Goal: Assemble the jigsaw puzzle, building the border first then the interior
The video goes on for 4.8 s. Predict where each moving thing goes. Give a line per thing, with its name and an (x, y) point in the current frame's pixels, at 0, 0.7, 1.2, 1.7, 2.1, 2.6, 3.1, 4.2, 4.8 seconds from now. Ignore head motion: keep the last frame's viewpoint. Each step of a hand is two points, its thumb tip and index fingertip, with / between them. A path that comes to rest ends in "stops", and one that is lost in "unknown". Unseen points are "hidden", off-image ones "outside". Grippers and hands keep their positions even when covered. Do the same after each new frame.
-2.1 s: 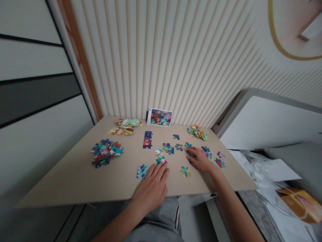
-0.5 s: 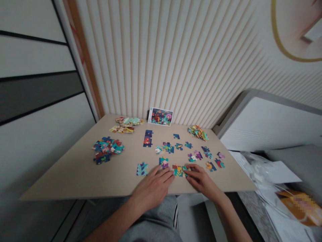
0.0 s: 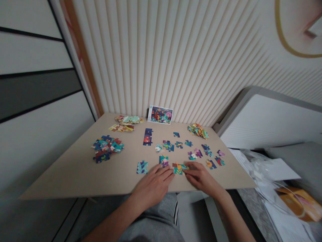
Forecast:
orange, brown and teal puzzle piece: (178, 169) (177, 169) (177, 169) (177, 169) (177, 169) (176, 169) (177, 169) (171, 167) (172, 167)
green and yellow puzzle piece: (185, 169) (184, 170) (184, 170) (185, 168) (191, 163) (191, 164) hidden (192, 166) (188, 169)
white and teal puzzle piece: (158, 148) (158, 148) (158, 148) (158, 148) (158, 148) (158, 148) (158, 148) (182, 168) (182, 167)
right hand: (188, 176)/(182, 170) (191, 172)/(184, 167) (188, 176)/(182, 168) (190, 173)/(183, 167) (193, 172)/(188, 166) (193, 172)/(187, 166) (178, 158)/(173, 153) (196, 177)/(191, 170) (193, 176)/(188, 170)

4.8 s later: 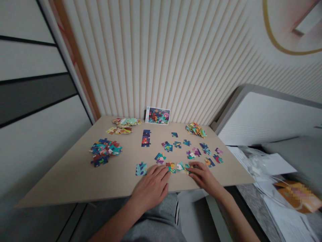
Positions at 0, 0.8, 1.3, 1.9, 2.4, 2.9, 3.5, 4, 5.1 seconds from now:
teal and magenta puzzle piece: (160, 159) (160, 159) (160, 159) (160, 159) (160, 159) (160, 159) (160, 159) (161, 148) hidden
red, teal and navy puzzle piece: (218, 159) (218, 159) (218, 159) (218, 159) (218, 159) (218, 159) (218, 159) (217, 157) (143, 150)
left hand: (168, 185)/(173, 174) (168, 185)/(170, 176) (142, 164)/(147, 161) (143, 145)/(148, 141) (143, 145)/(147, 141) (143, 146)/(147, 141) (151, 161)/(156, 163) (156, 153)/(159, 151) (142, 148)/(146, 144)
right hand: (192, 175)/(187, 169) (187, 174)/(182, 168) (167, 160)/(164, 157) (168, 147)/(168, 142) (169, 146)/(167, 142) (165, 154)/(164, 155) (178, 141)/(177, 142) (215, 157)/(217, 160) (148, 149)/(148, 147)

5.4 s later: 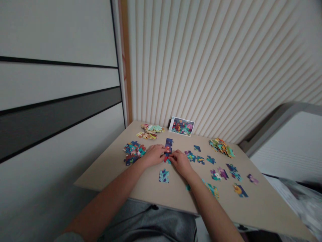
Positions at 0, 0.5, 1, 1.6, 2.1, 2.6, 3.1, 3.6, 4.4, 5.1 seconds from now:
light blue leaf-patterned puzzle piece: (164, 176) (164, 176) (164, 176) (167, 168) stops
left hand: (165, 155)/(169, 153) (165, 155)/(168, 153) (164, 156)/(168, 152) (165, 162)/(168, 154) (165, 161)/(168, 154) (165, 161)/(168, 154) (166, 163)/(169, 154) (165, 164)/(168, 154) (168, 162)/(169, 153) (168, 161)/(169, 151)
right hand: (170, 158)/(168, 157) (169, 160)/(168, 160) (167, 185)/(166, 172) (167, 176)/(169, 169) (168, 176)/(168, 168) (168, 177)/(169, 168) (169, 175)/(170, 166) (168, 174)/(167, 171) (187, 153)/(187, 158) (184, 162)/(185, 157)

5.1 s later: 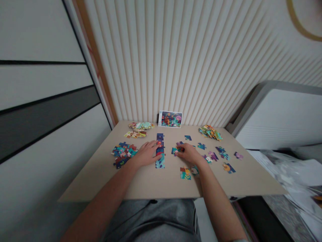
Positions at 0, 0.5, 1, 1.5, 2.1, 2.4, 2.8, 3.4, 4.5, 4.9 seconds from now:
teal and magenta puzzle piece: (175, 151) (173, 153) (172, 151) (175, 148) (173, 148) (172, 145) (168, 145) (169, 144) (167, 147) (166, 145)
light blue leaf-patterned puzzle piece: (160, 163) (157, 165) (157, 166) (155, 169) stops
red, teal and navy puzzle piece: (160, 154) (158, 156) (159, 157) (157, 159) stops
left hand: (161, 156)/(161, 146) (159, 158)/(160, 147) (162, 153)/(162, 143) (161, 155)/(160, 145) (160, 155)/(159, 145) (161, 154)/(162, 144) (163, 152)/(165, 144) (162, 150)/(165, 141) (164, 154)/(163, 148) (164, 152)/(161, 146)
right hand: (176, 153)/(177, 148) (177, 154)/(175, 147) (174, 156)/(171, 143) (178, 152)/(175, 143) (176, 149)/(173, 143) (175, 145)/(175, 146) (171, 148)/(172, 146) (172, 146)/(171, 146) (173, 145)/(170, 143) (173, 145)/(170, 146)

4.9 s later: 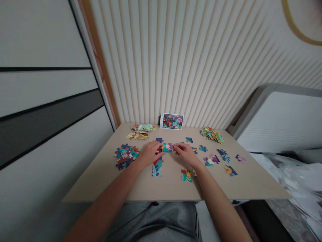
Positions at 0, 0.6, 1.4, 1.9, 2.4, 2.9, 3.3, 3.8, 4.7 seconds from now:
teal and magenta puzzle piece: (168, 147) (168, 147) (168, 149) (169, 150) (169, 151) (176, 148) (177, 148) (178, 150) (186, 155)
left hand: (165, 154)/(163, 148) (165, 153)/(164, 146) (164, 151)/(163, 151) (164, 153)/(163, 153) (164, 155)/(164, 155) (161, 153)/(163, 150) stops
right hand: (174, 147)/(172, 148) (173, 148)/(172, 149) (174, 148)/(173, 150) (173, 147)/(173, 149) (173, 149)/(171, 148) (180, 147)/(178, 147) (181, 147)/(179, 148) (182, 149)/(181, 150) (213, 159)/(214, 158)

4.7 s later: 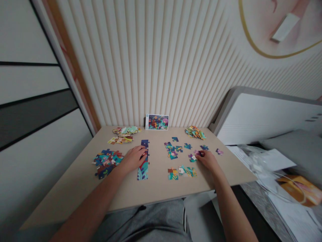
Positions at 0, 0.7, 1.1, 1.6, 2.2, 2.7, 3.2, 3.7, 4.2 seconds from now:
pink and purple puzzle piece: (220, 152) (220, 152) (218, 151) (220, 151) (182, 147) (153, 148) stops
left hand: (145, 155)/(148, 152) (145, 155)/(148, 152) (146, 155)/(148, 152) (145, 155)/(148, 152) (146, 155)/(148, 152) (152, 155)/(152, 147) (149, 152)/(151, 150) stops
right hand: (196, 155)/(198, 154) (199, 154)/(202, 150) (214, 152)/(218, 152) (217, 151)/(223, 151) (183, 146)/(182, 144) (156, 146)/(159, 148) (155, 149)/(158, 149) (155, 149)/(156, 149) (157, 148)/(157, 147)

